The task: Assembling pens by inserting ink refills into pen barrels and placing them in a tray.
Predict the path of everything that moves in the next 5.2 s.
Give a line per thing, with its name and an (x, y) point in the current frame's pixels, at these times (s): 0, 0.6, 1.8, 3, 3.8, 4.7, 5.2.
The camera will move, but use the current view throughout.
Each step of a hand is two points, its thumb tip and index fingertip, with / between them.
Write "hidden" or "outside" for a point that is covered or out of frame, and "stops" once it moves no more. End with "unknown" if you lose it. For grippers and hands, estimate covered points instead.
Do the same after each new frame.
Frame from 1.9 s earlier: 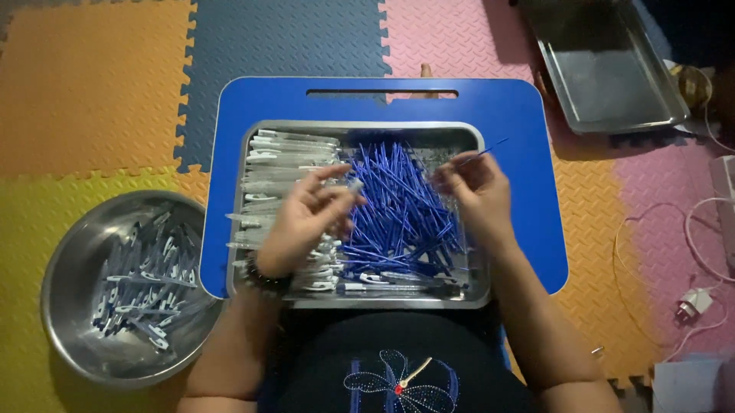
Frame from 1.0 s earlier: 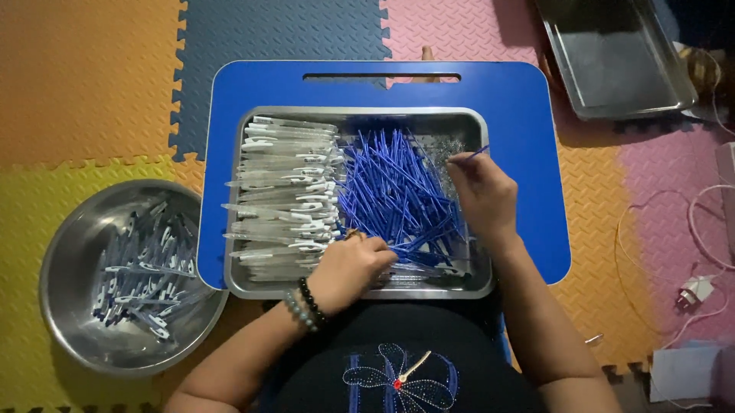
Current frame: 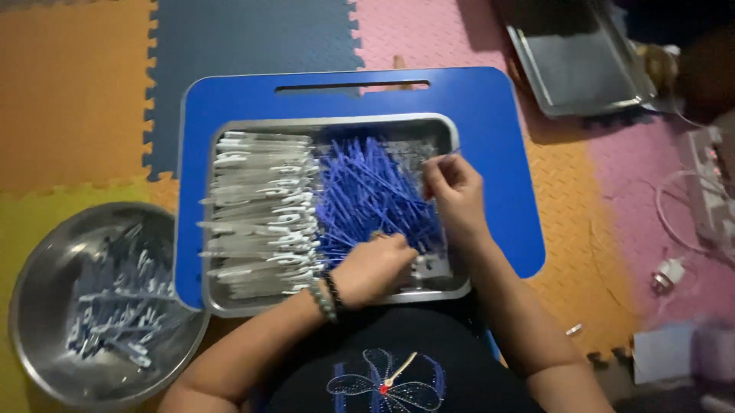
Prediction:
blue ink refill: (444, 159) (438, 151) (408, 197) hidden (425, 174) (406, 176) (440, 164)
clear pen with white clip: hidden (351, 207) (365, 210) (365, 212) (374, 239) (360, 232) hidden
left hand: (406, 271)/(404, 267) (352, 197)/(353, 174) (365, 204)/(362, 173) (362, 203)/(358, 171) (376, 236)/(386, 194) (366, 210)/(374, 202) (298, 191)/(282, 149)
right hand: (427, 161)/(426, 173) (419, 164)/(421, 179) (369, 203)/(372, 192) (380, 198)/(385, 171) (457, 147)/(447, 145) (410, 167)/(399, 179) (457, 151)/(444, 156)

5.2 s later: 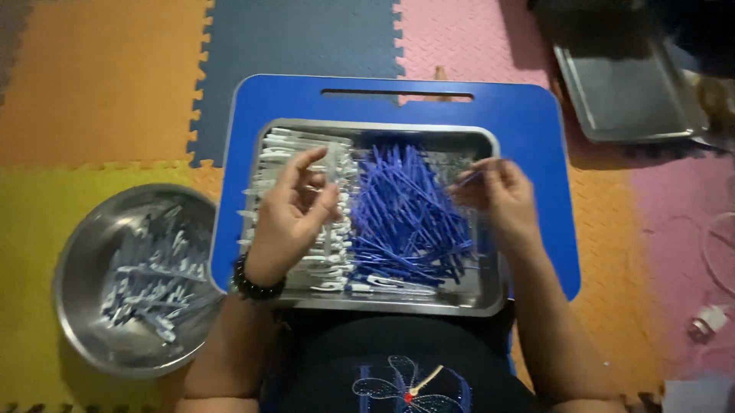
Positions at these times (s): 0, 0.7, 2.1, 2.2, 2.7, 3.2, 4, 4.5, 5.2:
blue ink refill: (473, 174) (492, 168) (488, 171) (489, 169) (450, 196) (435, 211) (431, 227) (446, 206) (466, 179)
clear pen with white clip: (402, 285) (402, 285) (403, 269) (411, 265) (388, 226) (394, 230) (396, 229) (390, 229) (387, 261)
left hand: (335, 190)/(322, 148) (309, 220)/(292, 185) (403, 274)/(402, 259) (418, 257)/(419, 244) (383, 186)/(388, 179) (392, 189)/(390, 185) (390, 192)/(385, 187) (387, 188)/(386, 180) (407, 226)/(407, 212)
right hand: (492, 163)/(478, 167) (482, 170)/(473, 168) (479, 171)/(469, 181) (484, 169)/(468, 181) (417, 204)/(424, 197) (395, 221)/(405, 211) (395, 218)/(401, 217) (407, 212)/(414, 176) (487, 166)/(476, 166)

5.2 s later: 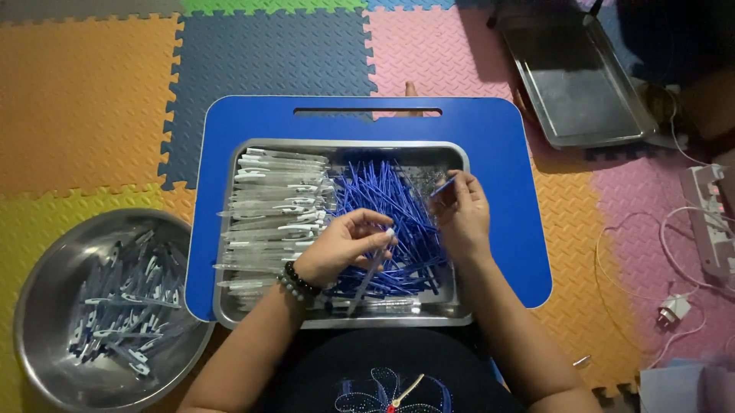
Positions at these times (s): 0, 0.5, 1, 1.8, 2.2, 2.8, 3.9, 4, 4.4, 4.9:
blue ink refill: (443, 187) (423, 197) (403, 207) (472, 167) (477, 170) (476, 172) (475, 170) (479, 173) (422, 208) (415, 221)
clear pen with white clip: hidden hidden hidden (378, 301) (378, 301) (378, 301) (375, 294) (375, 293) (381, 245) (375, 247)
left hand: (388, 235)/(389, 222) (385, 231)/(381, 217) (385, 233)/(389, 219) (323, 211)/(338, 190) (287, 197)/(296, 192) (361, 307)/(358, 311) (357, 307)/(365, 296) (366, 290)/(375, 277) (375, 211)/(372, 197) (363, 210)/(372, 195)
right hand: (462, 174)/(452, 175) (394, 217)/(393, 220) (445, 177)/(401, 190) (454, 171)/(459, 173) (463, 173)/(464, 173) (465, 177)/(462, 170) (465, 170)/(458, 174) (460, 177)/(448, 182) (393, 222)/(402, 214) (382, 233)/(391, 223)

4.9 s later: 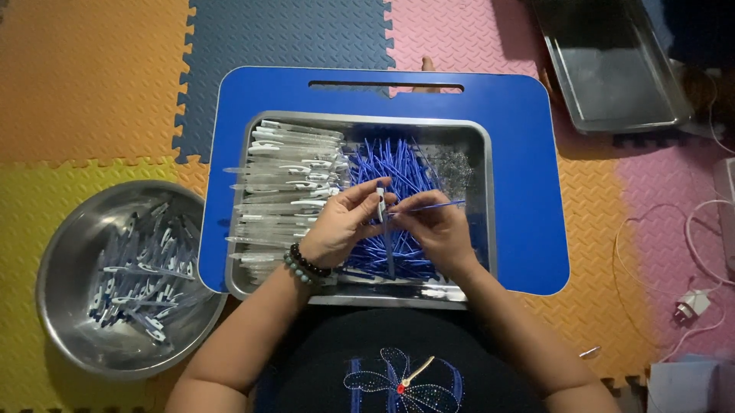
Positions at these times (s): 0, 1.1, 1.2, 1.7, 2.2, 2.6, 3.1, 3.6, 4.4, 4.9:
blue ink refill: (428, 206) (424, 227) hidden hidden hidden hidden hidden hidden (412, 209) hidden
clear pen with white clip: (386, 232) (388, 231) (388, 232) (380, 229) (386, 251) (379, 260) (380, 267) (373, 264) (361, 283) hidden
left hand: (375, 192)/(384, 177) (382, 198)/(384, 179) (381, 197)/(384, 179) (375, 191)/(378, 177) (398, 222)/(398, 210) (389, 223)/(395, 204) (385, 221)/(392, 218) (382, 222)/(387, 221) (381, 233)/(387, 219) (287, 228)/(300, 211)
right hand: (394, 218)/(403, 208) (387, 220)/(395, 220) (386, 217)/(390, 220) (404, 220)/(403, 182) (411, 199)/(408, 201) (444, 178)/(439, 177) (402, 214)/(389, 218) (400, 212)/(392, 214) (427, 194)/(418, 193) (478, 151)/(479, 152)

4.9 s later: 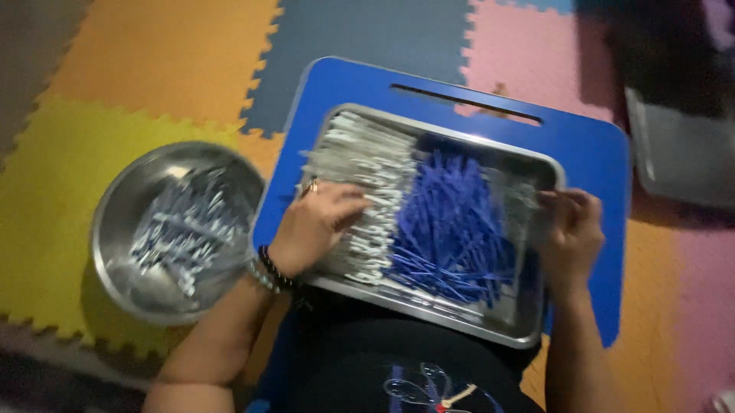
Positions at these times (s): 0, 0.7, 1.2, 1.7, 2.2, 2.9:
blue ink refill: hidden hidden (596, 204) (593, 202) (591, 203) (571, 211)
bunch of clear pens: hidden hidden hidden (199, 233) (145, 221) (423, 257)
left hand: (347, 219)/(365, 206) (214, 222)/(164, 230) (233, 242)/(183, 213) (219, 241)/(194, 230) (157, 210)/(147, 219) (417, 265)/(433, 245)
right hand: (559, 192)/(558, 193) (584, 200)/(583, 200) (581, 209)/(576, 205) (581, 207)/(574, 205) (577, 208)/(572, 205) (572, 213)/(562, 211)

